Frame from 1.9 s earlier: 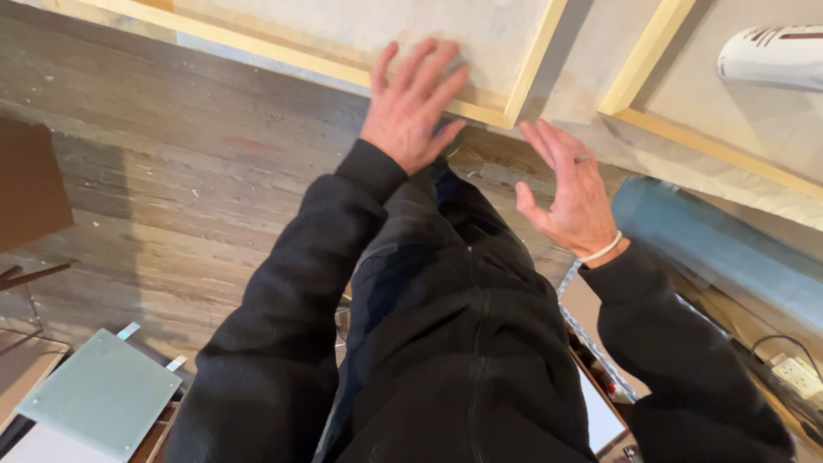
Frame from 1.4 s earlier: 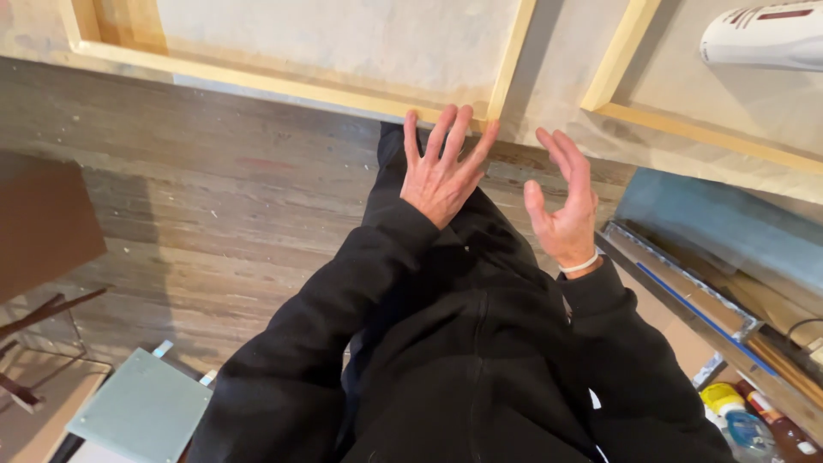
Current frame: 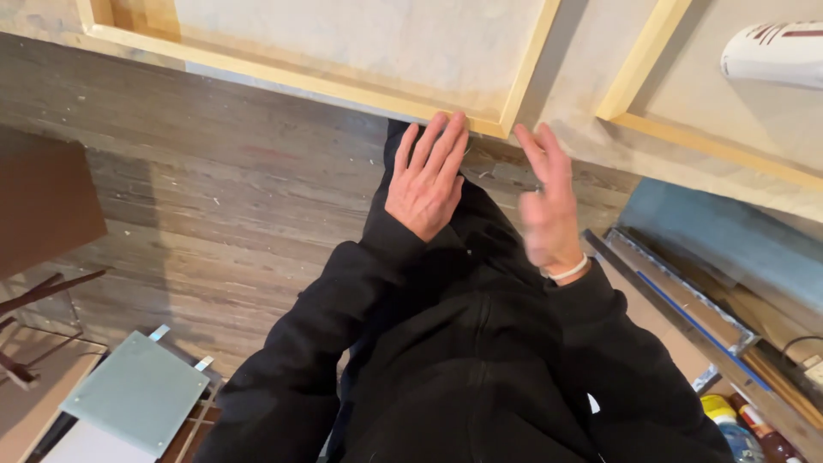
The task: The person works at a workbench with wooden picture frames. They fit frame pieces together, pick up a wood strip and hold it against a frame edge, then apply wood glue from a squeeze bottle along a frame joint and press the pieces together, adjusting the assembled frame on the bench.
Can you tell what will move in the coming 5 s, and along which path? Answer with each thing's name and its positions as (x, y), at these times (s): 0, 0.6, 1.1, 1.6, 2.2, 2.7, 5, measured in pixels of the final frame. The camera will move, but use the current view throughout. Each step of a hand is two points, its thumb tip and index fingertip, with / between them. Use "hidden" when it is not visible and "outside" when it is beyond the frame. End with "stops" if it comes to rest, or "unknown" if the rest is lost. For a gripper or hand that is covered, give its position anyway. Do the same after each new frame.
light wooden picture frame: (293, 80) (297, 77) (290, 80) (312, 85) (312, 85) (312, 85) outside
left hand: (459, 170)/(469, 125) (456, 167)/(471, 124) (469, 167)/(501, 130) (634, 187)/(669, 101) (765, 383)/outside (621, 203)/(692, 111) (148, 50)/(95, 24)
right hand: (525, 195)/(544, 128) (496, 205)/(487, 143) (567, 209)/(566, 143) (550, 337)/(548, 239) (629, 395)/(612, 252) (681, 358)/(680, 134) outside

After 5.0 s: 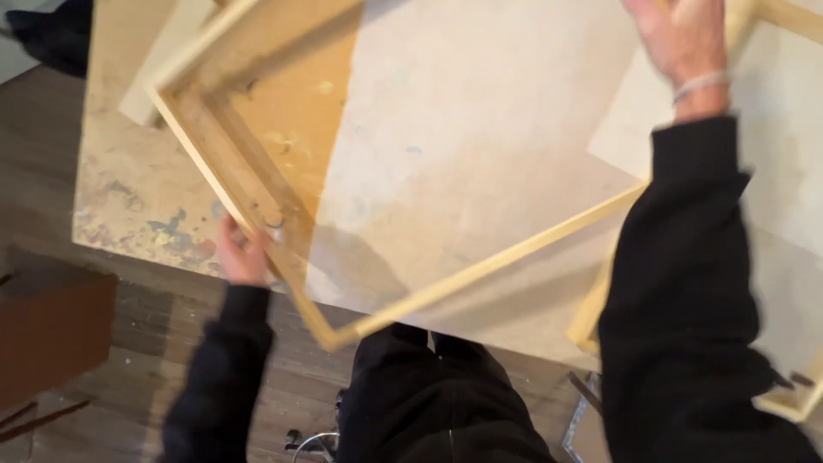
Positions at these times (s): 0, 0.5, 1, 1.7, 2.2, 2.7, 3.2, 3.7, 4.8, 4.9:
light wooden picture frame: (482, 268) (453, 319) (502, 356) (502, 356) (502, 356) (502, 356) (502, 356) (502, 356) (462, 313) (461, 311)
white glue squeeze bottle with brown nozzle: (778, 358) (778, 358) (778, 358) (727, 302) (738, 356) (737, 355) (738, 364) (742, 375) (752, 401) (752, 402)
right hand: (638, 18)/outside (663, 239)/(657, 199) (666, 310)/(653, 287) (723, 307)/(714, 261) (729, 344)/(774, 333) (743, 342)/(782, 332) (735, 342)/(790, 343) (730, 344)/(788, 343) (723, 346)/(782, 348) (723, 345)/(784, 349)

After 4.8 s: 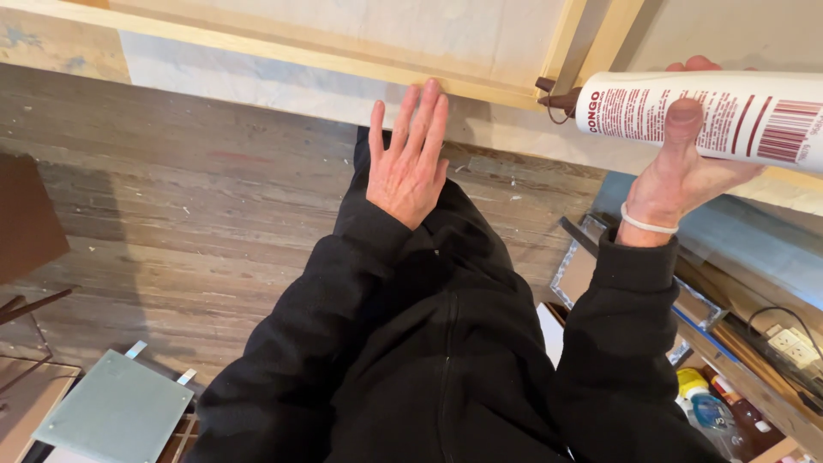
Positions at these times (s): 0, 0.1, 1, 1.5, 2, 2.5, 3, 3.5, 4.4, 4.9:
light wooden picture frame: (264, 48) (267, 49) (265, 48) (265, 44) (265, 40) (261, 59) (256, 59) (321, 57) stops
white glue squeeze bottle with brown nozzle: (701, 114) (700, 114) (700, 116) (714, 121) outside (749, 21) (803, 37) (803, 37) (803, 37) hidden
left hand: (439, 160)/(442, 96) (437, 159)/(440, 96) (437, 159)/(440, 95) (437, 158)/(440, 92) (438, 164)/(440, 96) (433, 169)/(442, 109) (436, 167)/(443, 108) (507, 207)/(520, 151) (659, 306)/(697, 220) (489, 160)/(579, 159)
right hand: (680, 104)/(762, 82) (681, 104)/(765, 83) (677, 103)/(754, 87) (685, 110)/(753, 97) outside (748, 6)/(759, 6) (677, 84)/(677, 81) (617, 227)/(581, 263) (532, 288)/(506, 269) (519, 258)/(512, 265)

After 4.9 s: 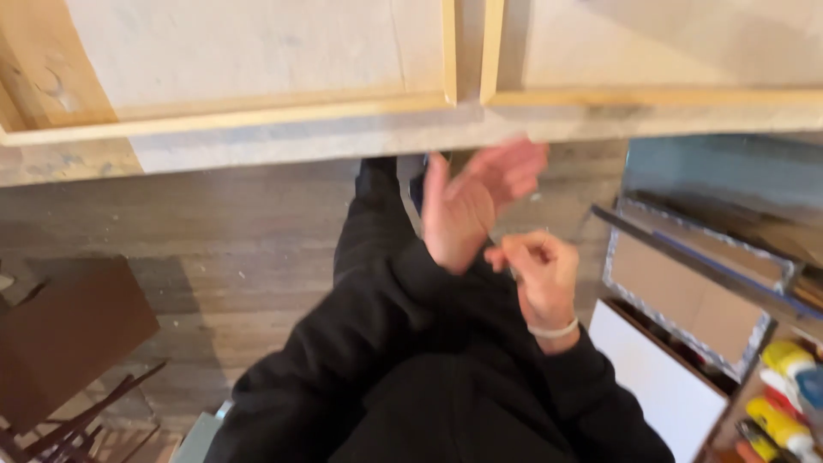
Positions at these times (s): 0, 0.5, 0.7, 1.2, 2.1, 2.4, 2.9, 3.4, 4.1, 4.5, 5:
light wooden picture frame: (231, 120) (231, 120) (231, 120) (231, 120) (231, 120) (231, 120) (231, 120) (231, 120) (231, 120) (231, 120) (212, 114)
left hand: (433, 161)/(525, 141) (516, 194)/(577, 186) (587, 260)/(613, 213) (569, 211)/(574, 261) (444, 243)/(449, 198) (418, 188)/(427, 166) (521, 316)/(542, 312) (512, 286)/(517, 317) (476, 226)/(490, 269) (426, 191)/(425, 195) (412, 167)/(391, 111)
right hand: (507, 248)/(503, 257) (573, 277)/(560, 250) (595, 271)/(567, 226) (611, 303)/(557, 243) (432, 272)/(433, 200) (470, 325)/(462, 292) (533, 283)/(481, 355) (521, 273)/(512, 299) (467, 281)/(452, 290) (476, 219)/(471, 224) (447, 167)/(454, 120)

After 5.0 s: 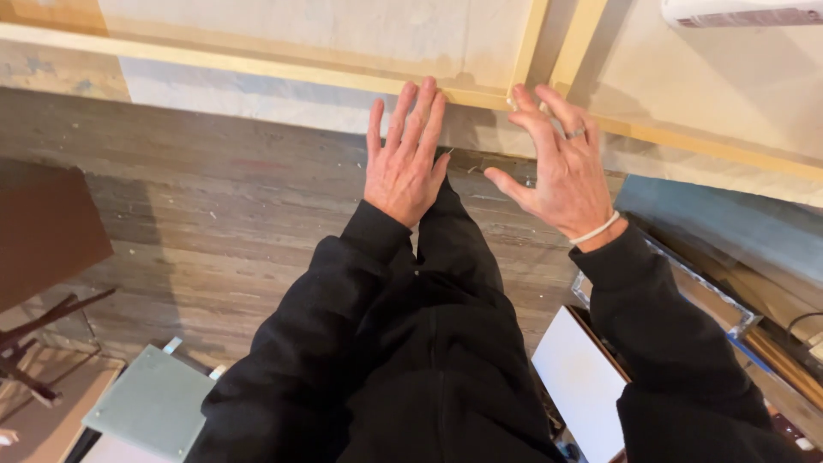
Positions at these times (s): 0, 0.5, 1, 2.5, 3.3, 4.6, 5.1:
light wooden picture frame: (244, 64) (248, 60) (248, 59) (248, 57) (270, 67) stops
left hand: (444, 158)/(441, 94) (443, 156)/(445, 91) (441, 157)/(446, 91) (485, 157)/(498, 94) (529, 277)/(546, 240) (514, 59)/(483, 30) outside
right hand: (490, 169)/(515, 121) (496, 175)/(514, 118) (504, 179)/(525, 120) (533, 214)/(557, 164) (669, 239)/(612, 175) (697, 273)/(629, 202) (689, 278)/(634, 226)

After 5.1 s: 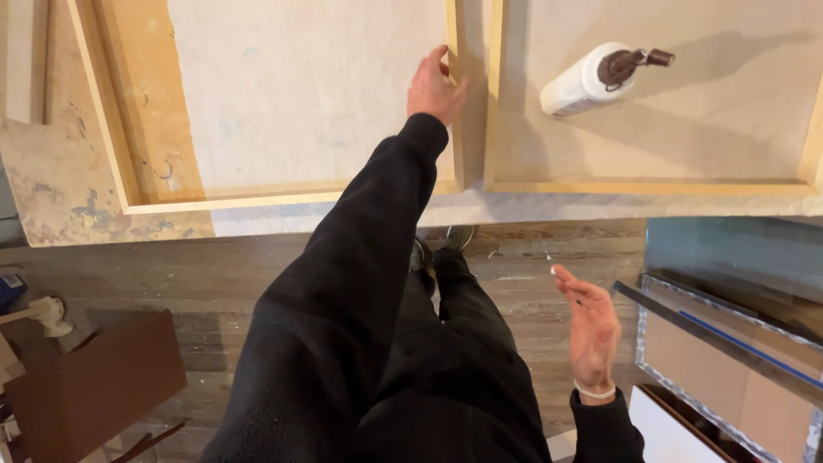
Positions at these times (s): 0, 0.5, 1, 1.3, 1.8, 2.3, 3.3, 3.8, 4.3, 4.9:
light wooden picture frame: (293, 199) (293, 199) (278, 193) (275, 183) (267, 180) stops
left hand: (464, 79)/(442, 47) (455, 48)/(452, 46) (451, 72)/(443, 44) (453, 64)/(443, 35) (452, 54)/(439, 29) (450, 52)/(439, 26) (448, 41)/(447, 32) (446, 40)/(446, 30) (437, 55)/(442, 33) (446, 62)/(449, 29)
right hand: (608, 325)/(569, 285) (552, 267)/(523, 241) (489, 151)/(472, 147) (488, 107)/(475, 101) (487, 57)/(476, 60) (478, 35)/(471, 34) (477, 32)/(470, 25) (478, 33)/(471, 23) (475, 35)/(471, 20) (469, 27)/(467, 24)

